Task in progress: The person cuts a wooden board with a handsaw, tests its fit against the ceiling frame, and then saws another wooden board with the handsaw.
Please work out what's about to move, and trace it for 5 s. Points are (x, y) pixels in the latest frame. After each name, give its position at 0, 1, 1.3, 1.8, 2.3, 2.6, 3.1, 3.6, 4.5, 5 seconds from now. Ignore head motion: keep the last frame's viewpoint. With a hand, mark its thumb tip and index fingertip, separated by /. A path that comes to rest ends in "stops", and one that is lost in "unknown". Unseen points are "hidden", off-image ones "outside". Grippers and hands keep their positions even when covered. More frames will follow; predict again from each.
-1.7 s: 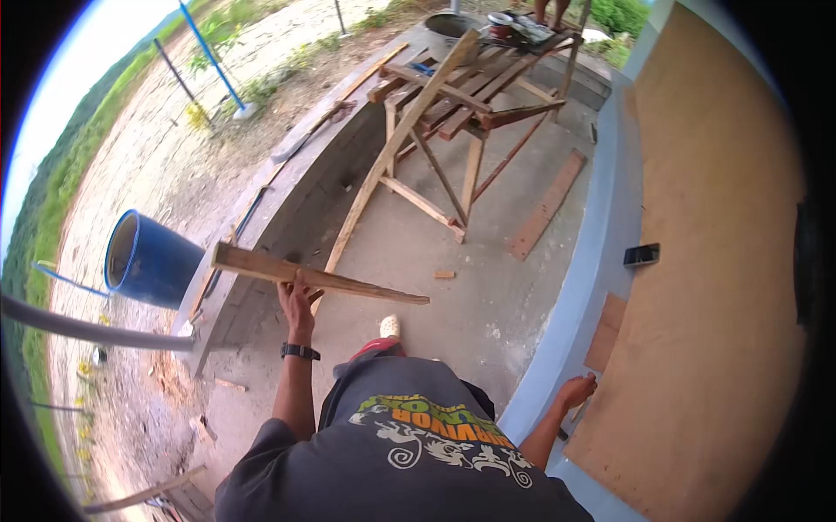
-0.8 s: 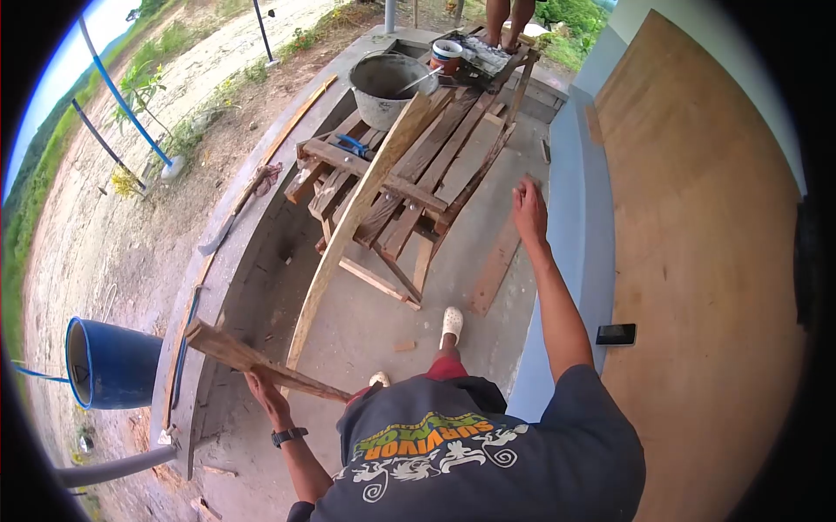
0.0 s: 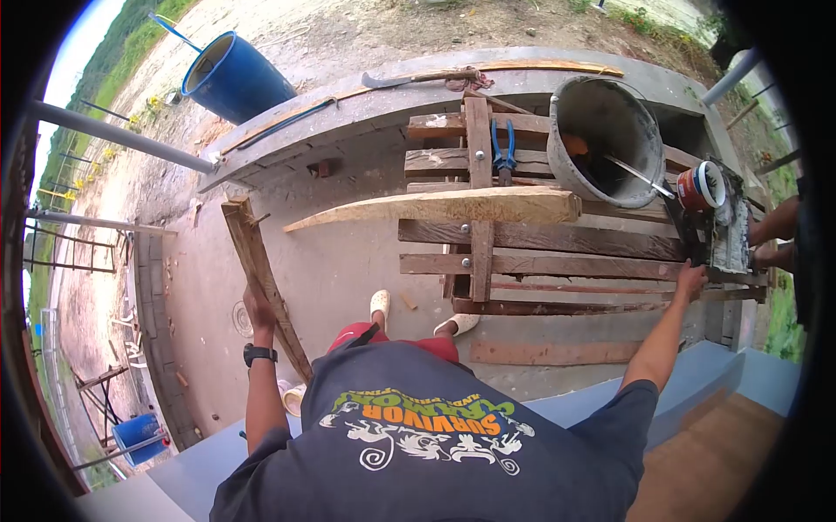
short light wooden board: (264, 290) (323, 249) (324, 282) (323, 399) (389, 385) (407, 338) (436, 261) (436, 250) (437, 216) (448, 217)
black-handled handsaw: (688, 235) (636, 397) outside outside outside outside (315, 480) (320, 446) (273, 356) (334, 370)
left hand: (246, 277)/(269, 289) (332, 267)/(333, 246) (320, 377)/(345, 348) (265, 468)/(295, 467) (344, 442)/(369, 440) (370, 410)/(393, 408) (427, 331)/(445, 332) (418, 356)/(455, 367) (431, 313)/(459, 322) (437, 309)/(472, 319)
right hand: (690, 259)/(705, 268) (595, 460)/(590, 464) outside outside outside outside (302, 460)/(310, 468) (305, 417)/(316, 425) (280, 329)/(290, 345) (351, 339)/(363, 358)

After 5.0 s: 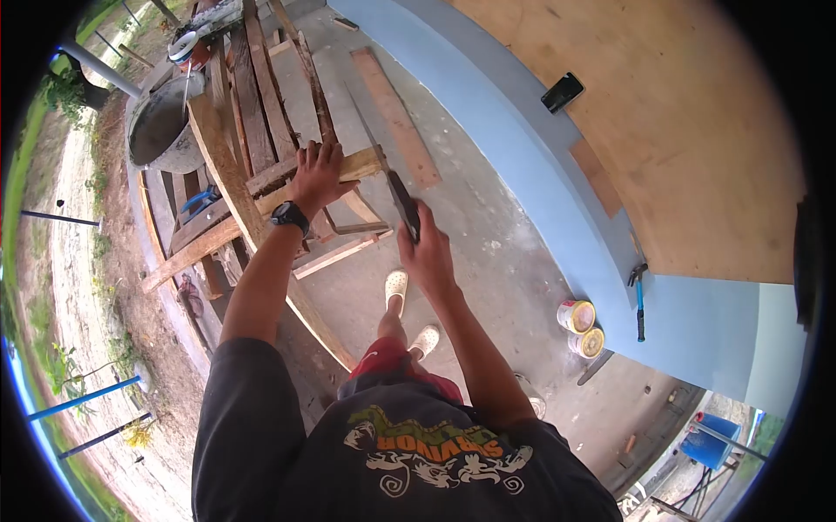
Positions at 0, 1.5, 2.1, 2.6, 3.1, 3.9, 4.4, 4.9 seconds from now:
black-handled handsaw: (385, 167) (417, 243) (414, 240) (397, 244) (396, 243) (385, 232) (403, 267) (403, 278)
left hand: (351, 182)/(338, 144) (342, 182)/(337, 143) (345, 185)/(337, 135) (334, 193)/(313, 143) (337, 187)/(306, 144) stops
right hand: (402, 224)/(413, 199) (443, 325)/(454, 296) (439, 319)/(452, 290) (424, 326)/(434, 294) (424, 318)/(433, 288) (403, 303)/(416, 275) (421, 344)/(432, 315) (422, 348)/(432, 320)

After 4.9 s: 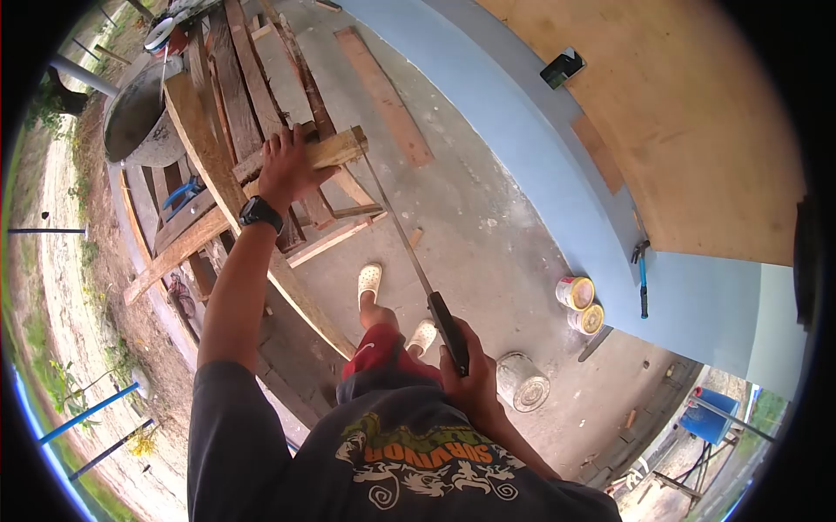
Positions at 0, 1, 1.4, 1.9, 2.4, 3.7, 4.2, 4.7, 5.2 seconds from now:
short light wooden board: (247, 196) (247, 195) (247, 197) (243, 200) (231, 211) (240, 202) stops
black-handled handsaw: (417, 265) (412, 252) (364, 145) (508, 276) (483, 127) (375, 150) (407, 231) (409, 238) (388, 195)
right hand: (442, 340)/(450, 309) (440, 336)/(449, 307) (379, 193)/(391, 170) (567, 342)/(579, 309) (599, 152)/(581, 106) (395, 211)/(409, 182) (435, 319)/(445, 283) (435, 323)/(445, 294) (412, 275)/(422, 249)

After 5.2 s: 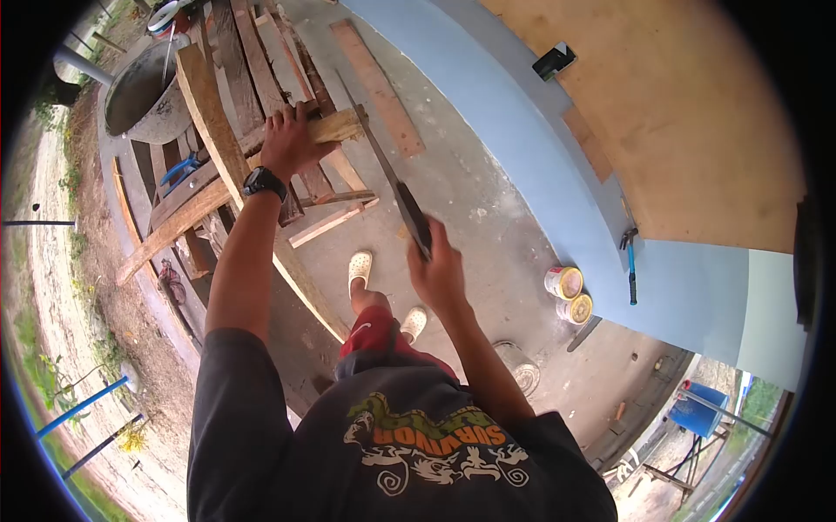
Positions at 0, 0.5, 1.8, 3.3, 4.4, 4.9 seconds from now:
short light wooden board: (242, 176) (243, 175) (242, 177) (209, 192) (208, 204) (211, 208)
black-handled handsaw: (388, 170) (370, 133) (351, 91) stops
black smartphone: (553, 60) (553, 60) (553, 60) outside hidden hidden
right hand: (412, 241)/(423, 216) (389, 199)/(401, 179) (390, 144)/(415, 127) outside unknown

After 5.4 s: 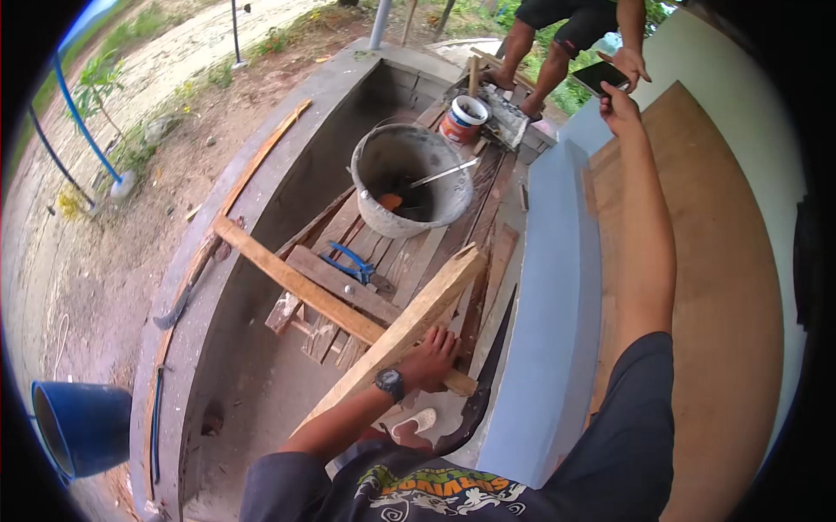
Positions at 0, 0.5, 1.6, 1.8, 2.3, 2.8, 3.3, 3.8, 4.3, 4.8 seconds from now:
short light wooden board: (342, 315) (339, 309) (364, 333) (369, 341) (391, 351) stops
black-handled handsaw: (489, 371) (489, 371) (485, 376) (484, 382) (477, 384) (457, 412) (447, 434) (439, 450) (437, 468) (432, 470)
right hand: (598, 81)/(603, 87) (610, 63)/(606, 72) (462, 429)/(482, 417) (465, 435)/(483, 425) (458, 437)/(475, 428) (438, 464)/(458, 456) (427, 487)/(450, 478) (420, 502)/(433, 498) outside/(432, 518) (415, 521)/(428, 517)

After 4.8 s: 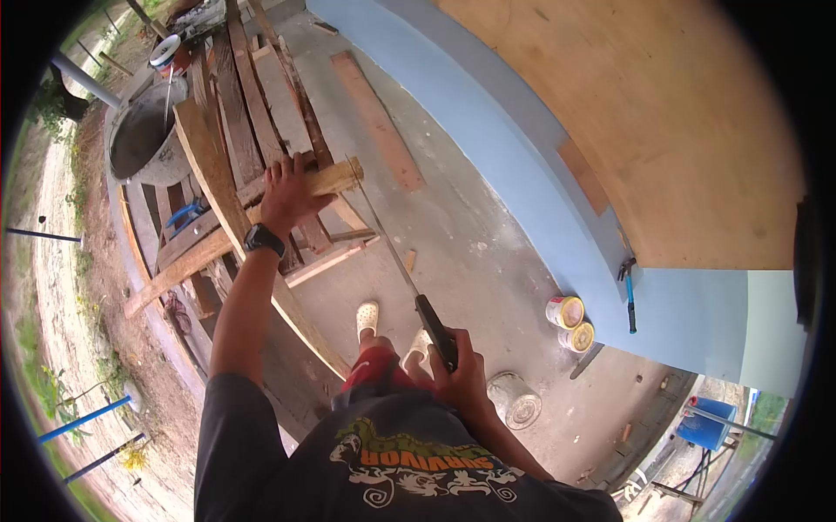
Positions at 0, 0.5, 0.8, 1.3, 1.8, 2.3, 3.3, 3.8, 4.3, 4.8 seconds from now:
black-handled handsaw: (405, 271) (404, 276) (357, 177) (355, 168) (355, 165) (355, 166) (354, 162) (358, 160) (362, 169) (361, 162)
right hand: (428, 340)/(438, 323) (426, 342)/(437, 321) (372, 230)/(387, 219) (369, 226)/(385, 215) (368, 220)/(384, 211) (372, 228)/(388, 219) (365, 213)/(380, 202) (370, 222)/(382, 207) (372, 225)/(385, 214) (372, 217)/(386, 202)

